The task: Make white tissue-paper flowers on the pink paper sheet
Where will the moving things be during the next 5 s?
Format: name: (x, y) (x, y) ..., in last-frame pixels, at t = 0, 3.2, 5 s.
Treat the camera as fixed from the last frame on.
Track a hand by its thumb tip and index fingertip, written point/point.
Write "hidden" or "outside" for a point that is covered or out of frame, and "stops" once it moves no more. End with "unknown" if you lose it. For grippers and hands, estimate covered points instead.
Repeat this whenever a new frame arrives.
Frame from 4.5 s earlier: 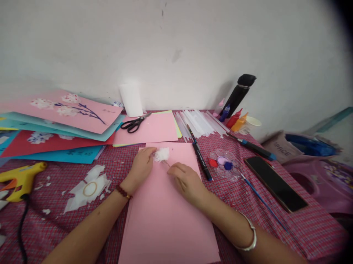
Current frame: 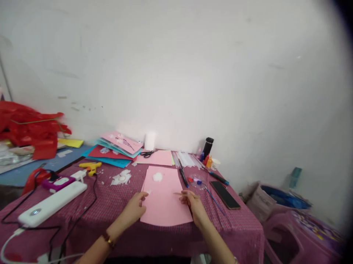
wooden stick: (182, 194) (168, 165) (167, 166)
right hand: (187, 192)/(182, 194) (164, 160)/(163, 163) (162, 161)/(161, 165)

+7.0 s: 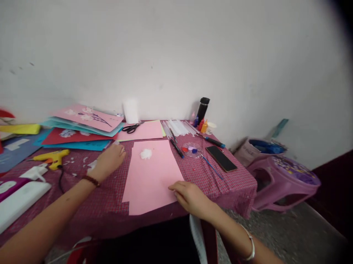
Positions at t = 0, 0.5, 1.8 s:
wooden stick: (127, 171) (120, 158) (120, 158)
left hand: (128, 154)/(127, 156) (137, 166)/(138, 169) unknown
right hand: (177, 192)/(168, 189) (167, 175)/(161, 175) (188, 174)/(182, 173)

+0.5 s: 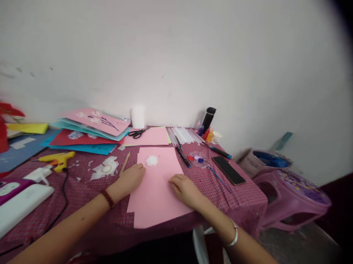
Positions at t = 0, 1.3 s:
right hand: (174, 186)/(168, 185) (197, 186)/(190, 184)

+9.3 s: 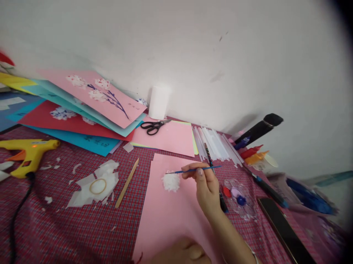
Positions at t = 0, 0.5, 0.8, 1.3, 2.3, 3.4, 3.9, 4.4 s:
thin blue paintbrush: (193, 170) (189, 174) (191, 174) (188, 178) (226, 175) (198, 174) (195, 171) (197, 168)
right hand: (199, 169)/(190, 169) (195, 171)/(187, 172) (196, 172)/(188, 172) (193, 173)/(187, 175) (231, 171)/(223, 171) (203, 172)/(197, 170) (198, 169)/(190, 168) (201, 167)/(193, 166)

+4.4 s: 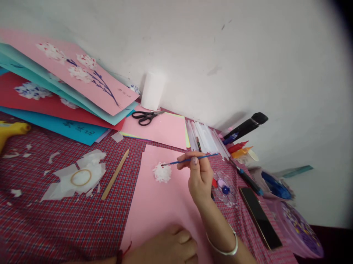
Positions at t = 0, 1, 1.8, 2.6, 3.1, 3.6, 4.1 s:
thin blue paintbrush: (190, 160) (182, 165) (187, 161) (186, 160) (213, 158) (242, 176) (218, 165)
left hand: outside/(189, 263) outside outside/(202, 262) outside/(191, 261) outside/(195, 258) outside/(199, 257) outside/(194, 255)
right hand: (194, 158)/(186, 157) (184, 162)/(177, 162) (190, 160)/(182, 159) (191, 159)/(184, 155) (219, 154)/(210, 151) (247, 173)/(239, 171) (223, 162)/(215, 160)

